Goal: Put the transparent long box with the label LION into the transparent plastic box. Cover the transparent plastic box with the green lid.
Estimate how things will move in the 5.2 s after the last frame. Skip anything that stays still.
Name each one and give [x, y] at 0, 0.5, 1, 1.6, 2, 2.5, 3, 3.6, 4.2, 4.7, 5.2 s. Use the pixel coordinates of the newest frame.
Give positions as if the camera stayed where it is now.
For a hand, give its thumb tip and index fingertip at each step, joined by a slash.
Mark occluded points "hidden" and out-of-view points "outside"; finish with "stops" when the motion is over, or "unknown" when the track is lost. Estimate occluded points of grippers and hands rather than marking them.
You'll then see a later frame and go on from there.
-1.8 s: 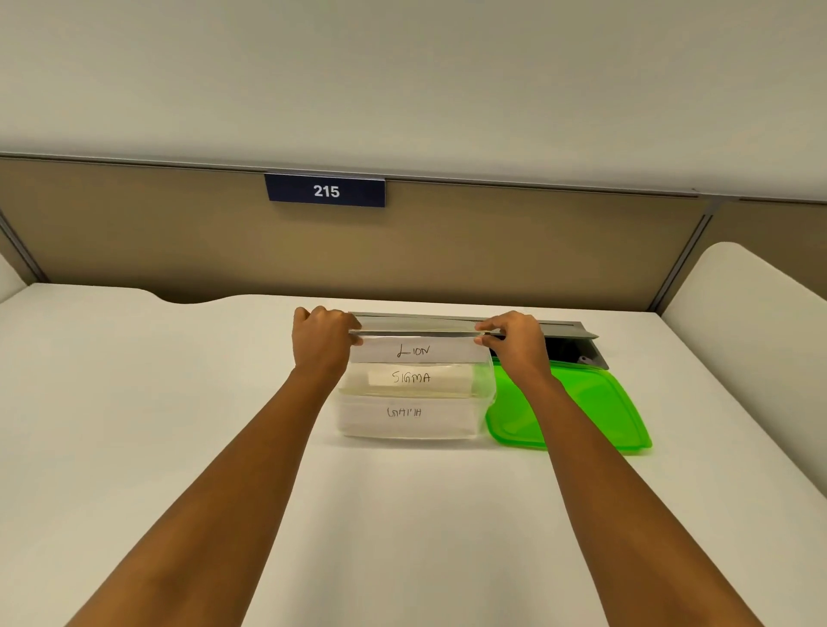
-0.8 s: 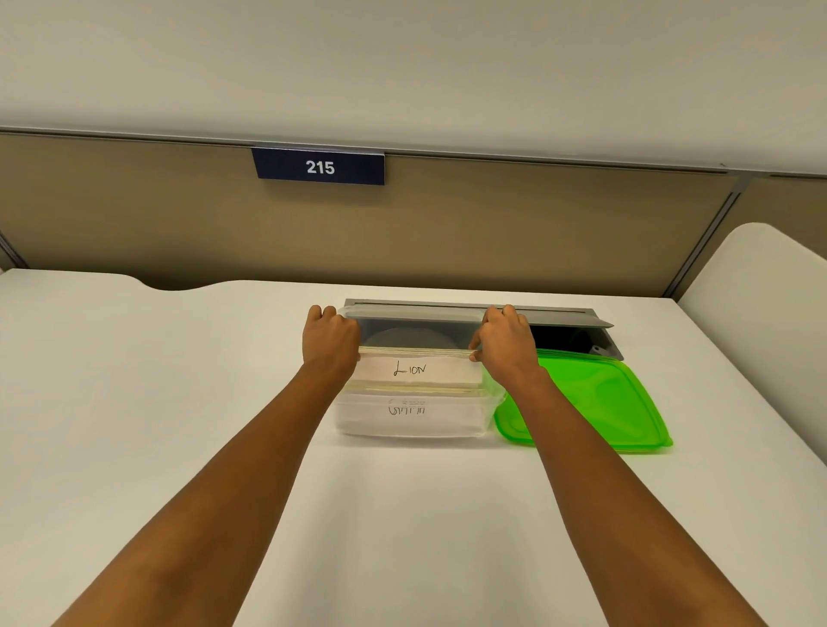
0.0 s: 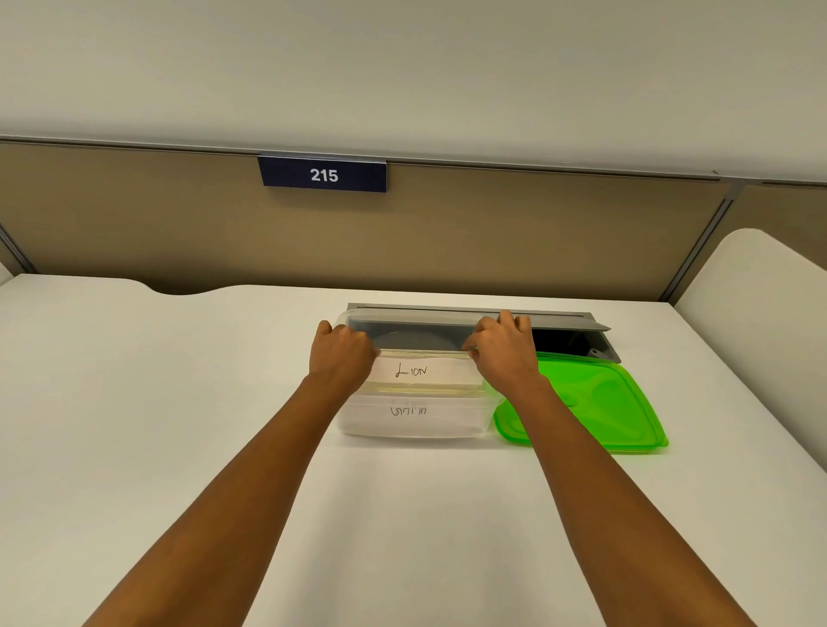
transparent long box labeled LION: [416, 370] [414, 370] [414, 370] [408, 378] [384, 417] [328, 505] [305, 539] [306, 538] [315, 529] stops
transparent plastic box: [416, 380] [416, 380] [415, 375] [409, 384] [388, 420] [334, 510] [309, 545] [307, 546] [303, 546] [297, 551] [297, 551]
left hand: [377, 339]/[364, 339] [309, 303]/[323, 304] [313, 322]/[347, 317] [324, 335]/[340, 340] [284, 362]/[300, 367] [221, 439]/[241, 442] [193, 478]/[212, 484] [195, 482]/[222, 477] [166, 489]/[196, 480] [139, 465]/[191, 459] [351, 368]/[374, 362]
right hand: [472, 340]/[462, 336] [524, 315]/[510, 314] [513, 331]/[487, 322] [492, 334]/[473, 337] [489, 366]/[462, 366] [449, 443]/[414, 438] [421, 468]/[393, 459] [424, 473]/[390, 460] [440, 481]/[410, 462] [457, 478]/[432, 460] [588, 417]/[559, 401]

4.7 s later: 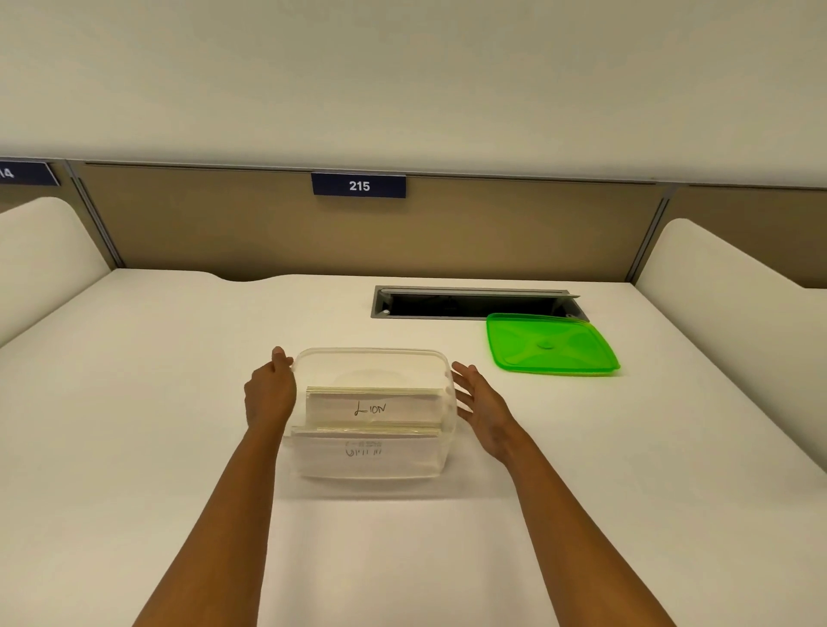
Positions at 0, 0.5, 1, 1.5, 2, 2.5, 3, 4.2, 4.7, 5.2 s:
green lid: [549, 344] [549, 344] [549, 344] [549, 343] [557, 327] [567, 312] [472, 338] [376, 390] [370, 390] [369, 392]
left hand: [271, 350]/[292, 360] [400, 290]/[411, 293] [484, 309]/[486, 309] [483, 323]/[484, 332] [489, 302]/[488, 308] [486, 284]/[494, 284] [394, 337]/[409, 300] [300, 348]/[304, 343] [297, 350]/[309, 353] [294, 353]/[290, 362]
right hand: [468, 368]/[450, 365] [553, 330]/[535, 326] [606, 324]/[598, 325] [598, 332]/[597, 332] [613, 312]/[606, 307] [656, 296]/[629, 298] [569, 322]/[563, 330] [443, 362]/[456, 355] [446, 359]/[448, 358] [445, 348]/[449, 370]

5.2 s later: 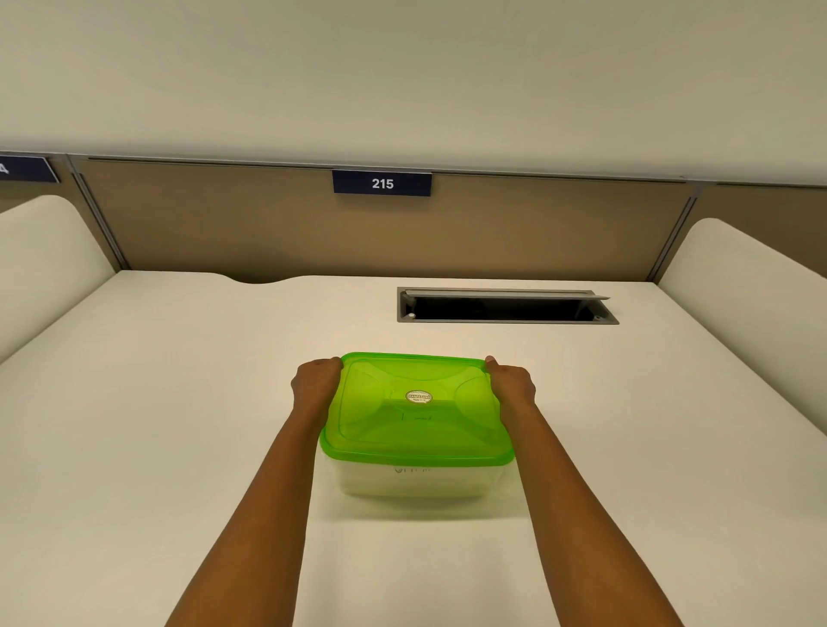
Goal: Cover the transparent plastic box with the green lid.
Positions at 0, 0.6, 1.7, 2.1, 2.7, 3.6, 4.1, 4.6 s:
left hand: [335, 366]/[334, 377] [346, 354]/[331, 375] [343, 353]/[335, 378] [336, 367]/[326, 377] [334, 423]/[327, 429] [336, 426]/[323, 431] [334, 428]/[323, 432] [328, 417]/[330, 412]
right hand: [489, 357]/[490, 379] [492, 357]/[489, 376] [484, 357]/[499, 377] [490, 370]/[493, 375] [495, 445]/[500, 441] [497, 447]/[501, 439] [495, 446]/[498, 438] [497, 413]/[500, 417]

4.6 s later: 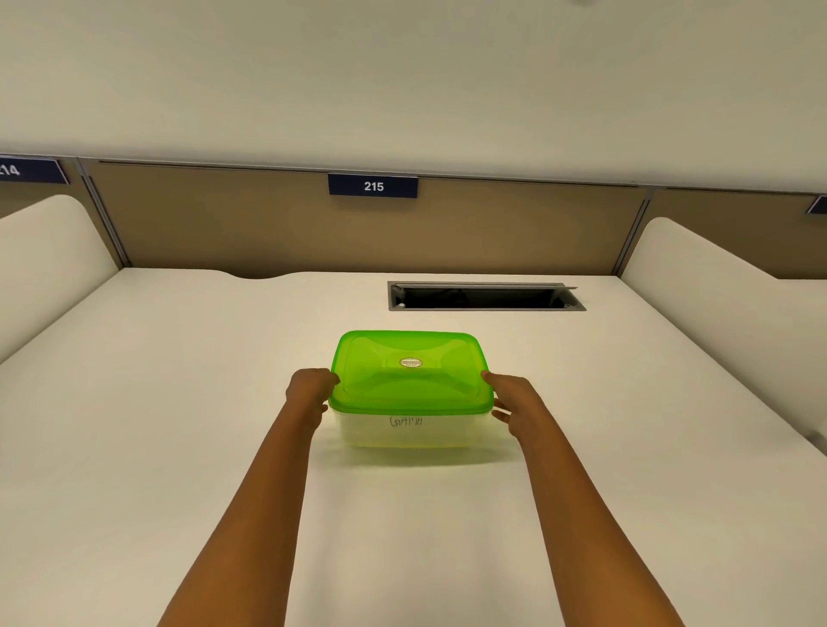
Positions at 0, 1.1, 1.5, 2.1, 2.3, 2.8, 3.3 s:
left hand: [335, 382]/[335, 380] [351, 331]/[333, 353] [350, 332]/[339, 347] [333, 376]/[334, 384] [341, 397]/[336, 394] [344, 398]/[334, 396] [343, 391]/[320, 377]
right hand: [480, 374]/[483, 380] [466, 333]/[483, 354] [461, 332]/[459, 346] [480, 376]/[481, 378] [480, 399]/[481, 399] [477, 401]/[483, 405] [480, 394]/[501, 387]

